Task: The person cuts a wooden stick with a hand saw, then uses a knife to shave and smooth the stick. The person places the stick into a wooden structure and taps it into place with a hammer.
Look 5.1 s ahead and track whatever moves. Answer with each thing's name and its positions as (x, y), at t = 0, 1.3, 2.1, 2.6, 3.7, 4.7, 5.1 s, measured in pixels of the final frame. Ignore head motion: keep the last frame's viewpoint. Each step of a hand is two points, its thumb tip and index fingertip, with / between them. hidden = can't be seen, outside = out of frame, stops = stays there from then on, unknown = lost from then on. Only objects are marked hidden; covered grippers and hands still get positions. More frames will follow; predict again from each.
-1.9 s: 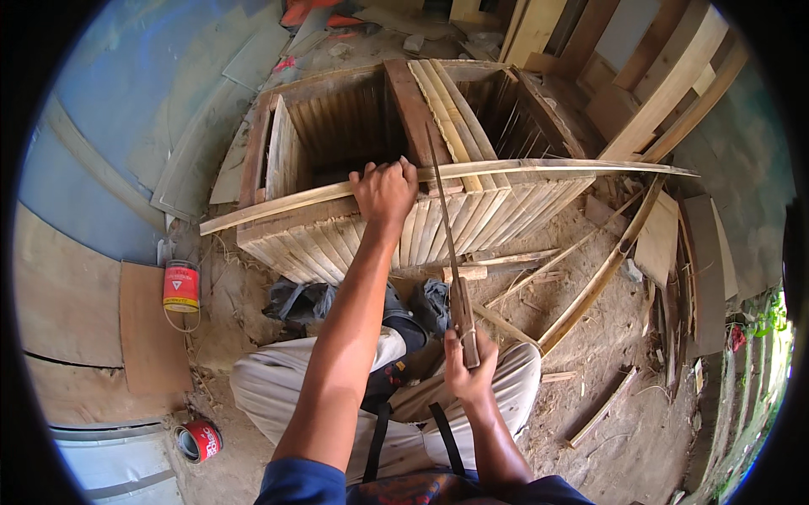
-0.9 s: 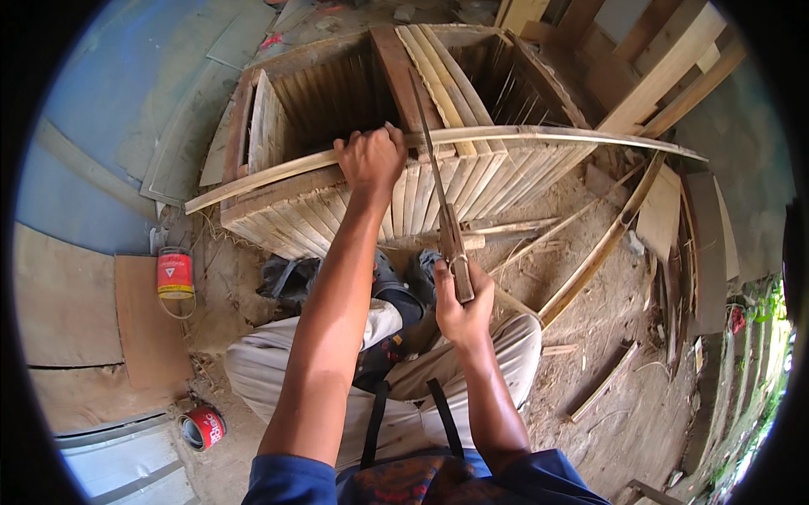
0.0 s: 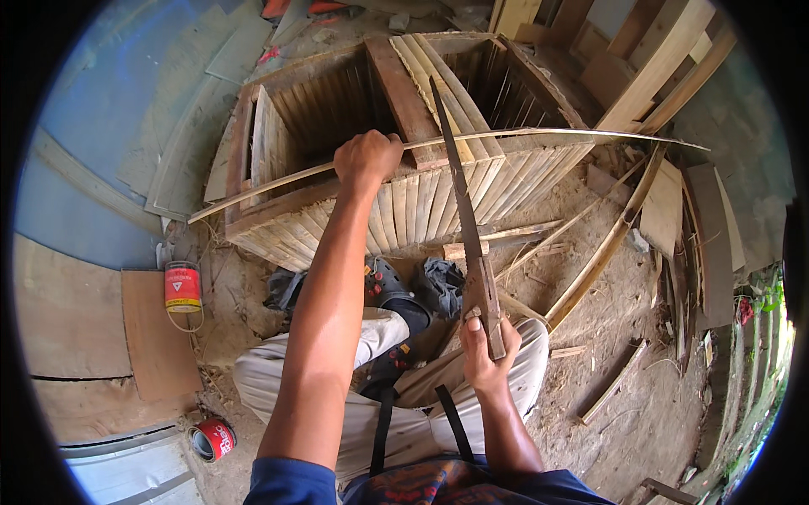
hand saw: (473, 246) (455, 261) (455, 271) (455, 278) (450, 223) (441, 198) (440, 209)
left hand: (388, 138)/(379, 152) (410, 146)/(386, 155) (393, 143)/(388, 160) stops
right hand: (474, 318)/(469, 323) (452, 319)/(455, 331) (451, 335)/(450, 335) (452, 344)/(450, 337) (449, 284)/(448, 284) (449, 276)/(447, 280) (441, 266)/(439, 266)

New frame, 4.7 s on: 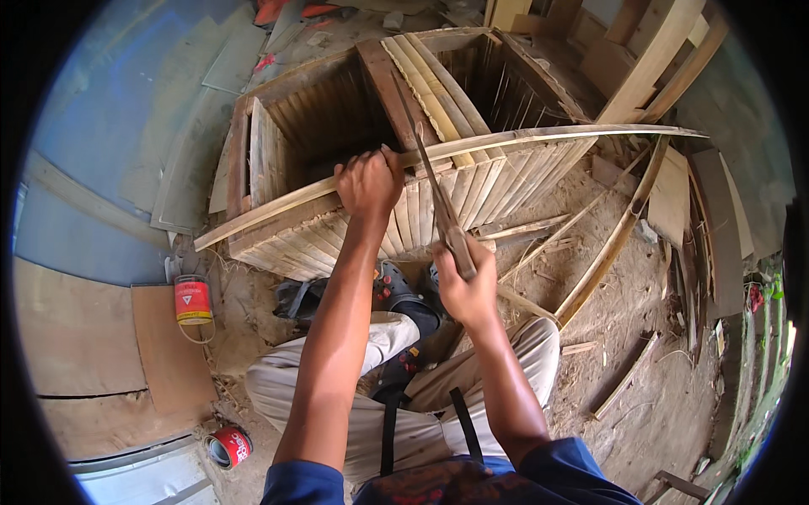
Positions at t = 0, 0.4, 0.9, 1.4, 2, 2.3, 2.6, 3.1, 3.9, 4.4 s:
hand saw: (440, 202) (441, 212) (438, 201) (442, 209) (461, 279) (439, 193) (461, 267) (458, 250) (453, 281) (466, 312)
right hand: (451, 280)/(449, 284) (443, 271)/(442, 270) (442, 264)/(443, 265) (443, 267)/(444, 270) (468, 349)/(465, 340) (454, 264)/(453, 270) (472, 333)/(469, 324) (463, 313)/(465, 306) (457, 337)/(455, 329) (472, 390)/(475, 385)

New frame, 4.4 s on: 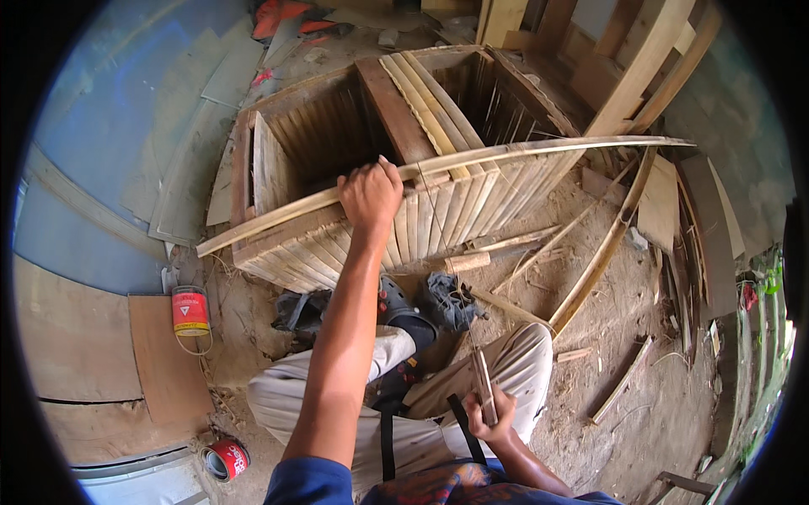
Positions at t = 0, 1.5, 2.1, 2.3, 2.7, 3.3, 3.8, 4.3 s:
hand saw: (465, 322) (497, 277) stops
bamboo strip: (415, 169) (393, 319) (396, 329) (390, 325) (319, 353) (310, 329) (352, 309) (302, 311)
thin bamboo offcut: hidden hidden hidden hidden hidden (547, 370) (554, 306) (545, 322)
left hand: (384, 159)/(380, 179) (377, 329)/(360, 320) (378, 336)/(358, 329) (384, 334)/(363, 330) (392, 327)/(368, 333) (396, 334)/(358, 347) (341, 309)/(358, 328) (168, 303)/(199, 289)
right hand: (473, 398)/(476, 393) (449, 322)/(463, 294) (441, 338)/(459, 330) (444, 337)/(466, 333) (440, 335)/(461, 337) (464, 398)/(486, 397) (495, 282)/(502, 270) (425, 343)/(437, 305)

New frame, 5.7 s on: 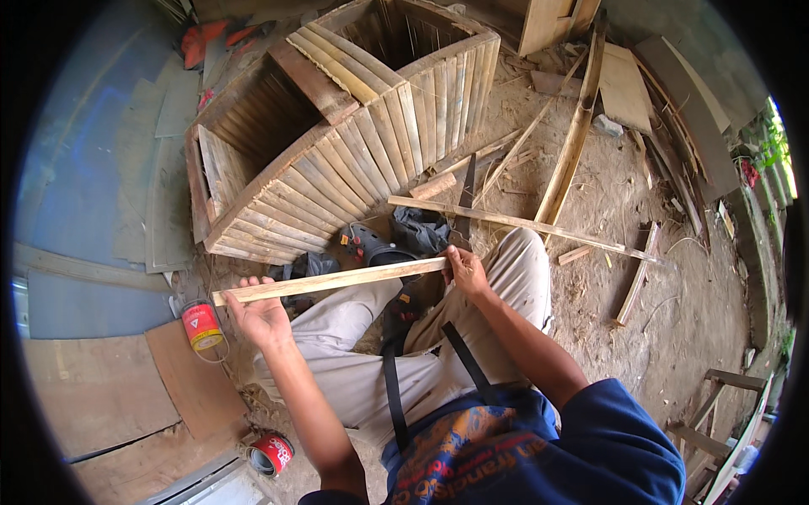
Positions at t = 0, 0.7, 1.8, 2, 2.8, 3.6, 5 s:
bamboo strip: (334, 280) (386, 286) (381, 226) (417, 205) (374, 209) (377, 235) (375, 214)
long knife with wooden handle: (453, 178) (453, 178) (466, 171) (476, 171) (384, 295) (444, 136) (388, 253)
left hand: (220, 296)/(233, 284) (316, 346)/(310, 361) (358, 328)/(363, 314) (382, 319)/(397, 311) (413, 319)/(402, 326) (392, 360)/(383, 363) (383, 317)/(392, 331)
right hand: (450, 245)/(438, 261) (495, 195)/(483, 213) (446, 162)/(444, 170) (479, 163)/(466, 167) (426, 290)/(424, 270) (476, 173)/(487, 168) (423, 255)/(434, 236)

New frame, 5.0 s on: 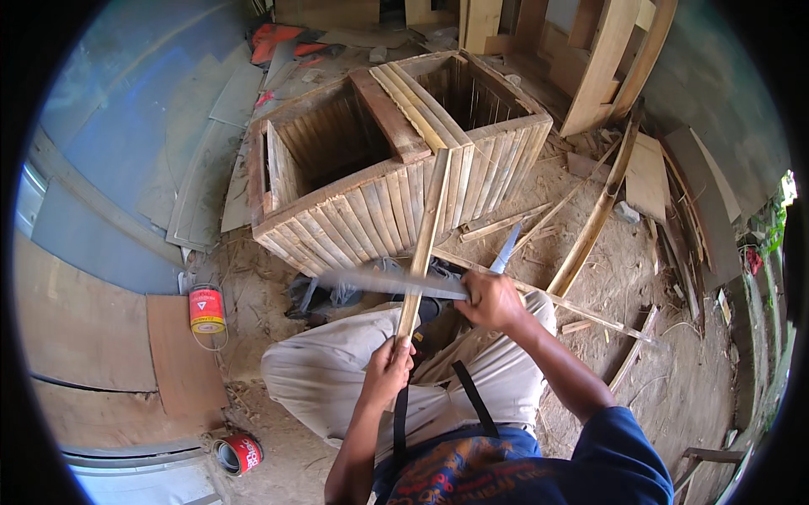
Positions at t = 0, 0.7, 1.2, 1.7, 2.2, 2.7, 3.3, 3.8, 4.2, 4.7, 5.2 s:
bamboo strip: (423, 250) (437, 269) (424, 284) (406, 278) (423, 273) (423, 264) (416, 282) (421, 292) (421, 306) (435, 297) (440, 286)
long knife with wooden handle: (423, 288) (464, 276) (486, 237) (514, 222) (466, 245) (552, 217) (508, 218) (454, 233) (442, 242) (459, 245) (468, 238)
left hand: (409, 342)/(413, 357) (393, 362)/(390, 374) (393, 363)/(388, 374) (385, 359)/(391, 381) (399, 348)/(407, 371) (385, 344)/(399, 370) (392, 353)/(398, 381) (403, 342)/(421, 365) (409, 352)/(430, 366) (414, 359)/(436, 360) (409, 361)/(430, 371)
right hand: (456, 295)/(468, 281) (507, 261)/(515, 255) (514, 259)/(522, 260) (528, 262)/(534, 264) (483, 290)/(488, 282) (543, 243)/(547, 250) (510, 252)/(516, 255) (428, 280)/(430, 276) (417, 279)/(423, 280) (428, 275)/(440, 271) (442, 278)/(442, 273)

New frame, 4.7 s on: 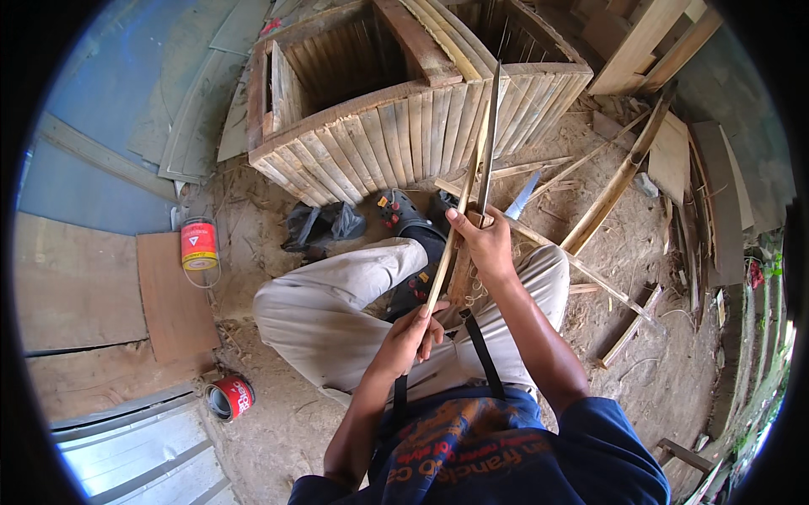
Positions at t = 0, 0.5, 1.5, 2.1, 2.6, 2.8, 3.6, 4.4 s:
bamboo strip: (453, 237) (460, 226) (425, 208) (419, 197) (300, 150) (295, 216) (402, 255) (426, 202)
long knife with wooden handle: (485, 183) (497, 177) (425, 235) (574, 174) (458, 232) (474, 228) (578, 213) (400, 254)
left hand: (424, 306)/(446, 308) (418, 308)/(439, 320) (407, 294)/(412, 311) (386, 308)/(389, 325) (392, 248)/(397, 233) (395, 249)/(399, 236) (250, 264)/(221, 254) (411, 282)/(415, 272)
right hand: (448, 212)/(460, 209) (464, 217)/(463, 212) (451, 261)/(463, 252) (560, 200)/(559, 200) (442, 272)/(438, 274) (449, 271)/(438, 267) (550, 222)/(543, 223) (447, 280)/(459, 262)

